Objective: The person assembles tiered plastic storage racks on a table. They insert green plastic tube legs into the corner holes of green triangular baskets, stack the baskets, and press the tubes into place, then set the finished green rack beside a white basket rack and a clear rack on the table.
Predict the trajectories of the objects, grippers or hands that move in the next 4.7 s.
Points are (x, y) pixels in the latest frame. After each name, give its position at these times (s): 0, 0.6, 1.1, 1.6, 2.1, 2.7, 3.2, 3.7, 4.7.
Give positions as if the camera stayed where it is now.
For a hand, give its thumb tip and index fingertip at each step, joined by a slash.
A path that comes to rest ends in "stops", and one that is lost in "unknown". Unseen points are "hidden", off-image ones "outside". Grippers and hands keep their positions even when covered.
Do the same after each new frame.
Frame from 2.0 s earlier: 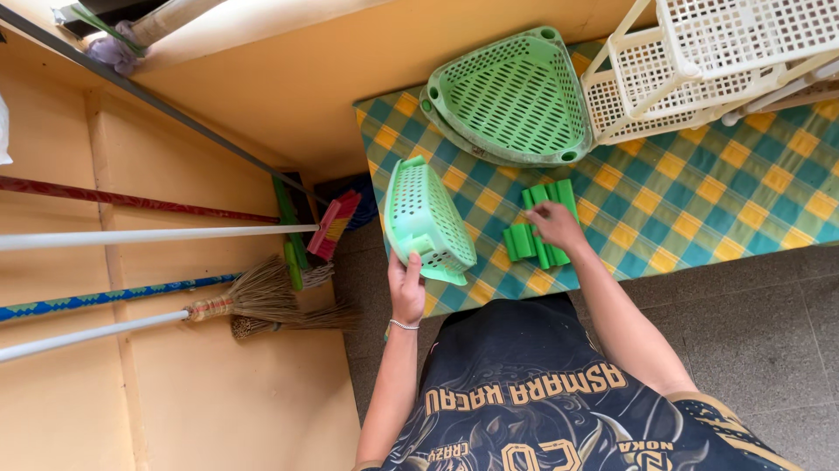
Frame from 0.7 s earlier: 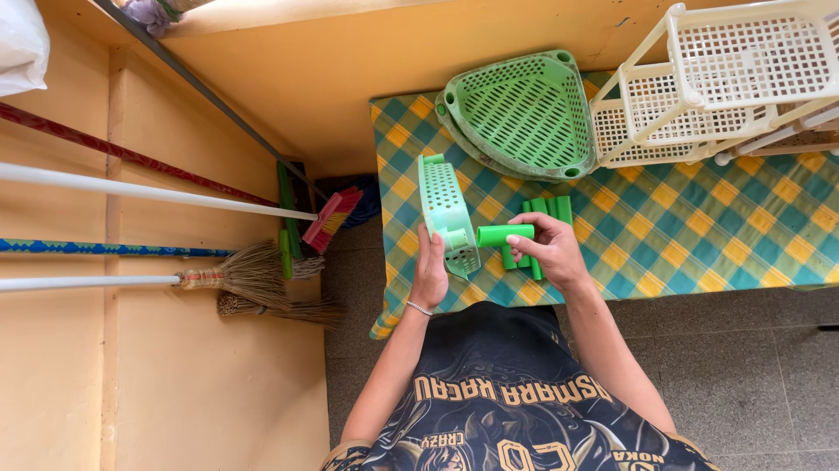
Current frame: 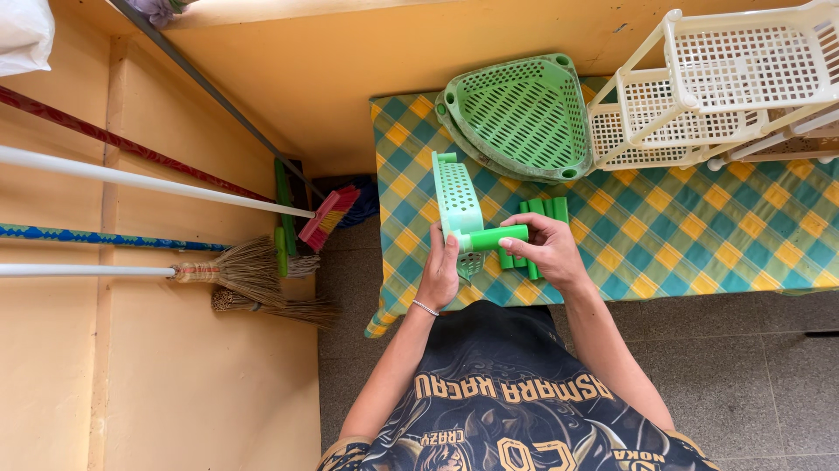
green triangular perforated basket: (458, 209) (459, 211) (463, 218) (449, 266) (424, 199) (422, 223) (431, 244) (438, 238) (437, 236)
short green plastic tube: (498, 237) (492, 241) (496, 247) (495, 328) (496, 248) (478, 274) (480, 299) stops
short green plastic tube: (519, 259) (519, 259) (519, 259) (519, 259) (519, 259) (516, 248) (511, 241) (487, 243) (464, 245)
left hand: (451, 235)/(458, 220) (453, 237)/(457, 221) (426, 228)/(454, 223) (387, 183)/(416, 190) (391, 195)/(386, 176) (424, 250)/(419, 225) (431, 257)/(430, 238) (440, 252)/(419, 219) (441, 255)/(417, 222)
right hand: (504, 243)/(502, 225) (498, 247)/(495, 231) (504, 252)/(500, 236) (508, 339)/(495, 322) (510, 247)/(504, 242) (489, 273)/(485, 259) (509, 256)/(508, 249) (507, 249)/(500, 232) (489, 244)/(483, 228)

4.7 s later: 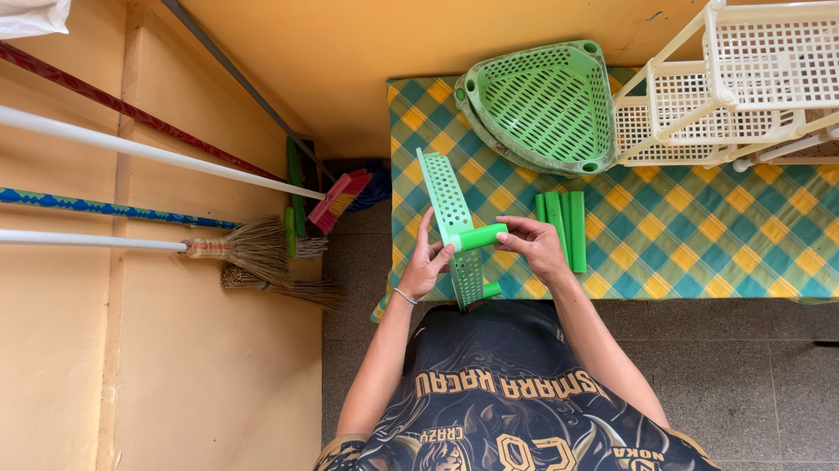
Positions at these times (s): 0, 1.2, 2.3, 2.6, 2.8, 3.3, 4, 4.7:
green triangular perforated basket: (450, 225) (452, 199) (442, 223) (445, 213) (447, 213) (448, 217) (459, 210) (458, 209)
short green plastic tube: (490, 289) (427, 122) (443, 166) (437, 149) (437, 149) (445, 149) (456, 148) (456, 149)
short green plastic tube: (482, 235) (507, 255) (478, 273) (491, 250) (489, 250) (487, 253) (495, 253) hidden
short green plastic tube: (532, 248) (532, 248) (532, 248) (532, 248) (538, 239) (529, 241) (533, 234) (502, 236)
left hand: (453, 244)/(430, 209) (485, 279)/(456, 225) (435, 222)/(434, 209) (440, 242)/(438, 223) (448, 252)/(430, 212) (446, 264)/(428, 222) (465, 257)/(447, 215) (470, 256)/(450, 216)
right hand: (502, 236)/(497, 220) (500, 252)/(491, 229) (521, 256)/(519, 246) (507, 259)/(517, 237) (511, 257)/(524, 232) (507, 253)/(522, 236) (533, 234)/(525, 228) (515, 229)/(505, 229)

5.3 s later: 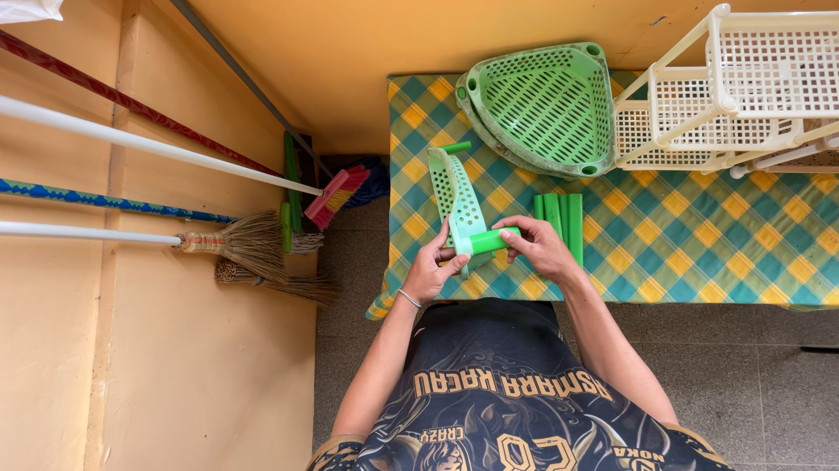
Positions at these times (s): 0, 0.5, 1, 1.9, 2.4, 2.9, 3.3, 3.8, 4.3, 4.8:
green triangular perforated basket: (456, 207) (461, 207) (467, 222) (457, 219) (463, 228) (470, 233) stops
short green plastic tube: (494, 239) (502, 236) (531, 236) hidden hidden hidden hidden hidden hidden hidden
long green plastic tube: (552, 212) (552, 212) (552, 212) (552, 212) (552, 212) (552, 212) (552, 212) (552, 212) (580, 211) (597, 217)
left hand: (468, 256)/(449, 215) (477, 254)/(453, 212) (435, 247)/(420, 241) (431, 259)/(415, 244) (459, 266)/(433, 257) (459, 275)/(437, 263) (438, 273)/(423, 269) (433, 276)/(423, 271) (432, 274)/(431, 276) (439, 268)/(442, 273)
right hand: (502, 232)/(494, 229) (511, 227)/(501, 227) (550, 228)/(535, 225) (548, 242)/(534, 242) (500, 257)/(498, 254) (507, 262)/(504, 261) (578, 212)/(572, 215) (558, 214)/(564, 215) (548, 230)/(551, 236) (595, 213)/(576, 212)

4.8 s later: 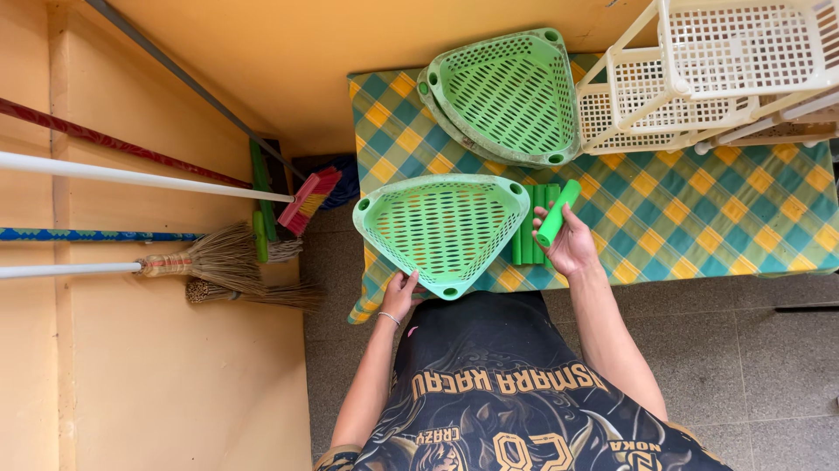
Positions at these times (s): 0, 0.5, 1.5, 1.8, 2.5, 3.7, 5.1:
long green plastic tube: (557, 213) (552, 192) (530, 183) (528, 180) stops
long green plastic tube: hidden hidden hidden hidden hidden (551, 242) (454, 287)
left hand: (418, 266)/(423, 269) (424, 263)/(426, 262) (426, 266)/(427, 262) (425, 266)/(426, 264) (424, 269)/(425, 267) (422, 267)/(427, 274) (445, 272)/(444, 273)
right hand: (567, 199)/(549, 199) (559, 184)/(571, 174) (533, 181)/(544, 174) (526, 182)/(537, 176) (524, 187)/(538, 182) (526, 261)/(534, 245) (452, 290)/(454, 279)

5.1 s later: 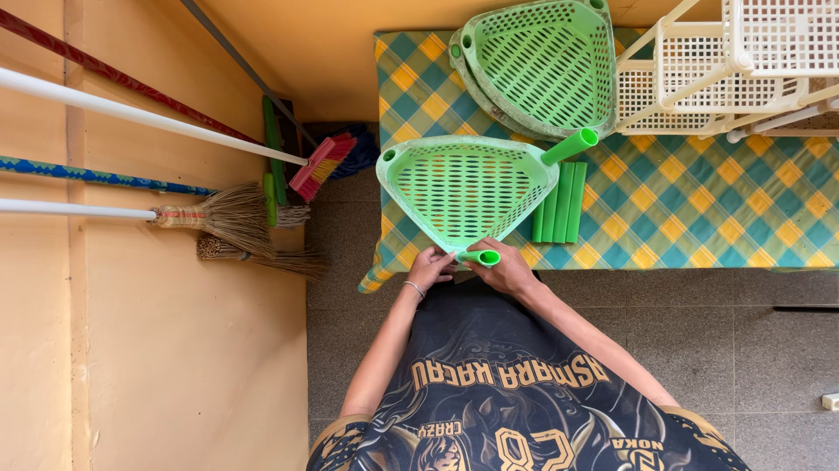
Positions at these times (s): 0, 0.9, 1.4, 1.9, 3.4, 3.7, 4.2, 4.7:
long green plastic tube: (539, 209) (539, 209) (539, 209) (532, 219) (486, 174) (434, 137) (392, 137) (383, 142)
left hand: (458, 246)/(457, 248) (460, 244)/(463, 250) (457, 248)/(457, 254) (411, 257)/(414, 266) (388, 200)/(390, 208) (390, 177)/(383, 175) (392, 155)/(397, 154) (405, 148)/(409, 157)
right hand: (466, 265)/(469, 254) (474, 266)/(468, 255) (520, 236)/(525, 229) (511, 223)/(536, 215) (476, 186)/(483, 174) (426, 156)/(429, 139) (386, 150)/(399, 142) (384, 159)/(394, 150)

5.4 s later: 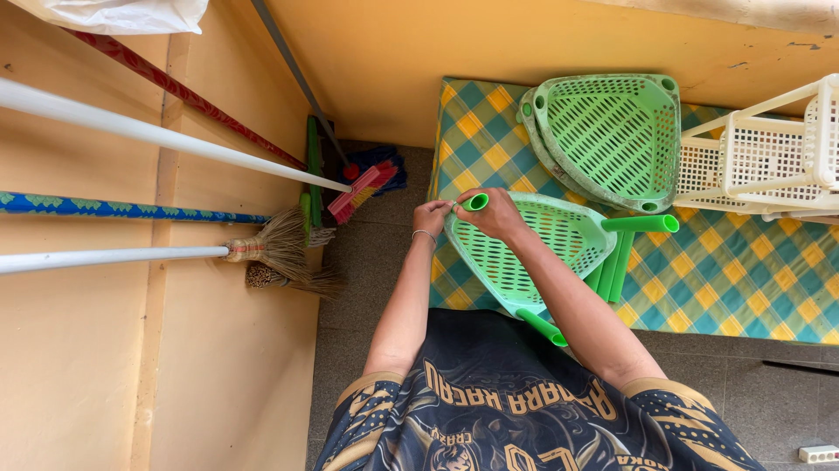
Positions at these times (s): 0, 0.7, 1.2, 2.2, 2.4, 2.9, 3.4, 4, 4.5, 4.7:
green triangular perforated basket: (610, 137) (610, 137) (610, 137) (609, 134) (620, 125) (631, 105) (558, 195) (567, 234) (558, 248) (550, 255)
left hand: (458, 192)/(458, 192) (452, 192)/(453, 195) (438, 248)/(439, 257) (453, 279)/(454, 284) (456, 278)/(458, 284) (433, 267)/(434, 272) (399, 187)/(406, 179) (454, 161)/(450, 156) (462, 149)/(459, 161) (456, 149)/(451, 163)
right hand: (450, 208)/(455, 200) (445, 213)/(455, 186) (611, 257)/(602, 259) (639, 170)/(632, 173) (653, 159)/(637, 161) (712, 172)/(690, 161) (657, 249)/(643, 241) (621, 320)/(612, 301) (600, 346)/(590, 332) (578, 362)/(568, 354)

